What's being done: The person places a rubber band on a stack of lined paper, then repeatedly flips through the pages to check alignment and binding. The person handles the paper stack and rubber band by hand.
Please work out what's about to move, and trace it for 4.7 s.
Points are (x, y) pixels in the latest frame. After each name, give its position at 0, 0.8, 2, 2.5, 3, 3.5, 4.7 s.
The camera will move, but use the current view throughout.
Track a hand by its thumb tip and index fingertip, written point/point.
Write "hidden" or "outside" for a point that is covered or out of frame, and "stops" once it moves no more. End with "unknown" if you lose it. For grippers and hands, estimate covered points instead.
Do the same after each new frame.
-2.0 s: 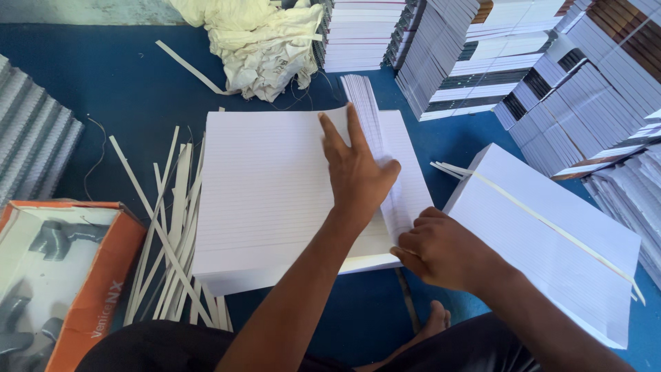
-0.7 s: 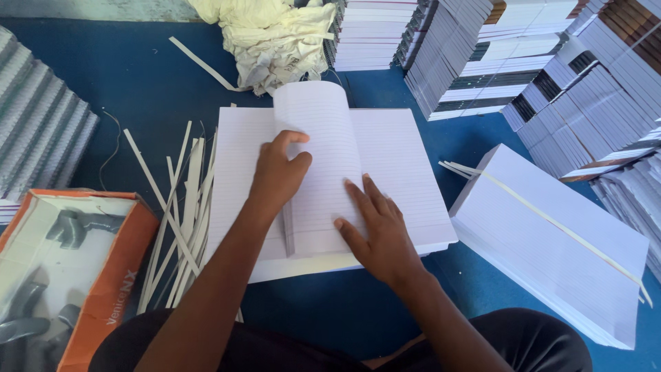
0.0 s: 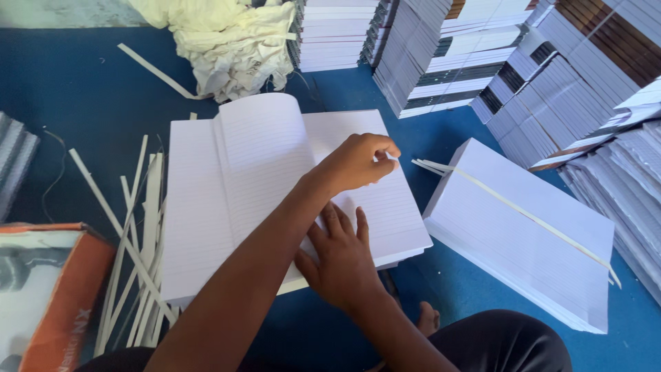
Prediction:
right hand: (296, 254)/(305, 210) (367, 238)/(372, 220) (419, 232)/(415, 260) (425, 225)/(422, 244) (418, 227)/(431, 254) (416, 221)/(430, 240) (416, 226)/(433, 253)

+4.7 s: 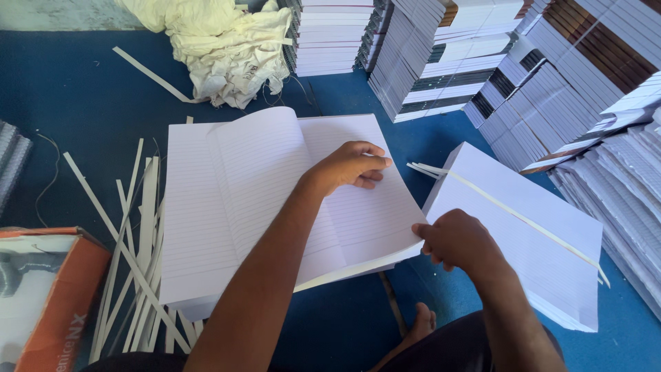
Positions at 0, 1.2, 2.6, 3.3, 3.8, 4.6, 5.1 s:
bunch of lined paper sheets: (369, 199) (380, 178) stops
left hand: (390, 160)/(382, 156) (334, 112)/(337, 121) (358, 132)/(342, 126) (345, 141)/(334, 100) (366, 133)/(352, 127) (364, 137)/(356, 127) (355, 140)/(340, 114)
right hand: (415, 229)/(432, 256) (386, 262)/(404, 265) stops

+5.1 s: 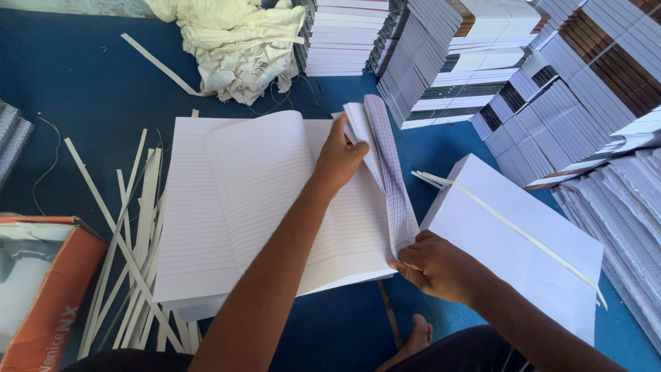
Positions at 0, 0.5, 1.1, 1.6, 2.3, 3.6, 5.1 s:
left hand: (366, 144)/(352, 117) (372, 137)/(370, 134) (364, 154)/(345, 110) (383, 144)/(363, 133) (377, 148)/(374, 139) (381, 151)/(361, 133) (384, 151)/(365, 137)

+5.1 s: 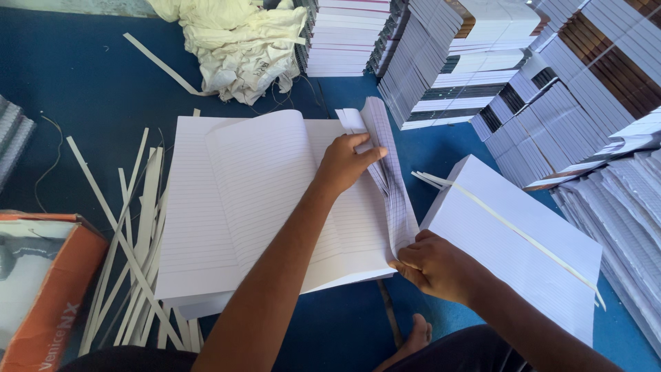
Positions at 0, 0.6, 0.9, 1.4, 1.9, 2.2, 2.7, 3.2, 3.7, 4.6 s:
left hand: (385, 151)/(366, 137) (381, 153)/(367, 138) (382, 153)/(370, 138) (375, 156)/(376, 147) (373, 153)/(370, 137) (381, 148)/(370, 134) (372, 152)/(370, 132) (388, 150)/(363, 135) (382, 151)/(366, 136) (379, 146)/(365, 130)

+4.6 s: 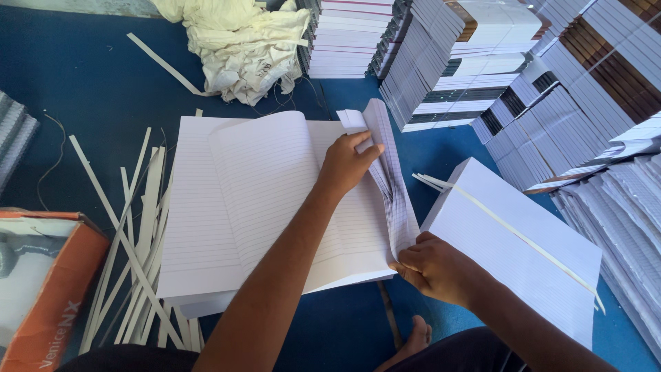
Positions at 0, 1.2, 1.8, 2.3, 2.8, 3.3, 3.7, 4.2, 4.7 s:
left hand: (381, 149)/(367, 133) (383, 151)/(367, 133) (382, 151)/(367, 133) (382, 150)/(368, 132) (374, 152)/(373, 117) (371, 151)/(372, 130) (391, 151)/(365, 135) stops

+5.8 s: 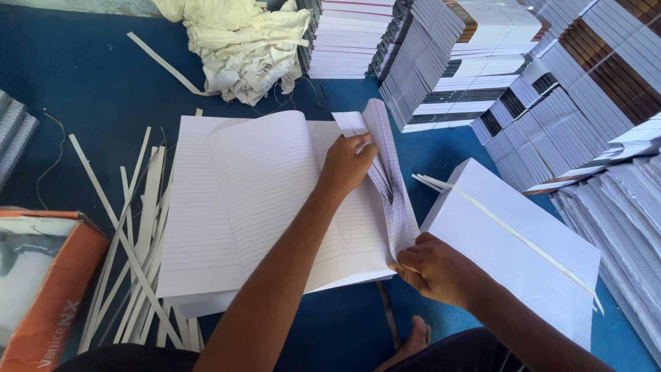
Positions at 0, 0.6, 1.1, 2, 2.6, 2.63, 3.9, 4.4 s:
left hand: (374, 148)/(369, 137) (385, 152)/(367, 137) (386, 152)/(366, 135) (376, 152)/(371, 134) (392, 155)/(369, 136) (392, 155)/(369, 136) (375, 146)/(370, 133) (389, 152)/(367, 136)

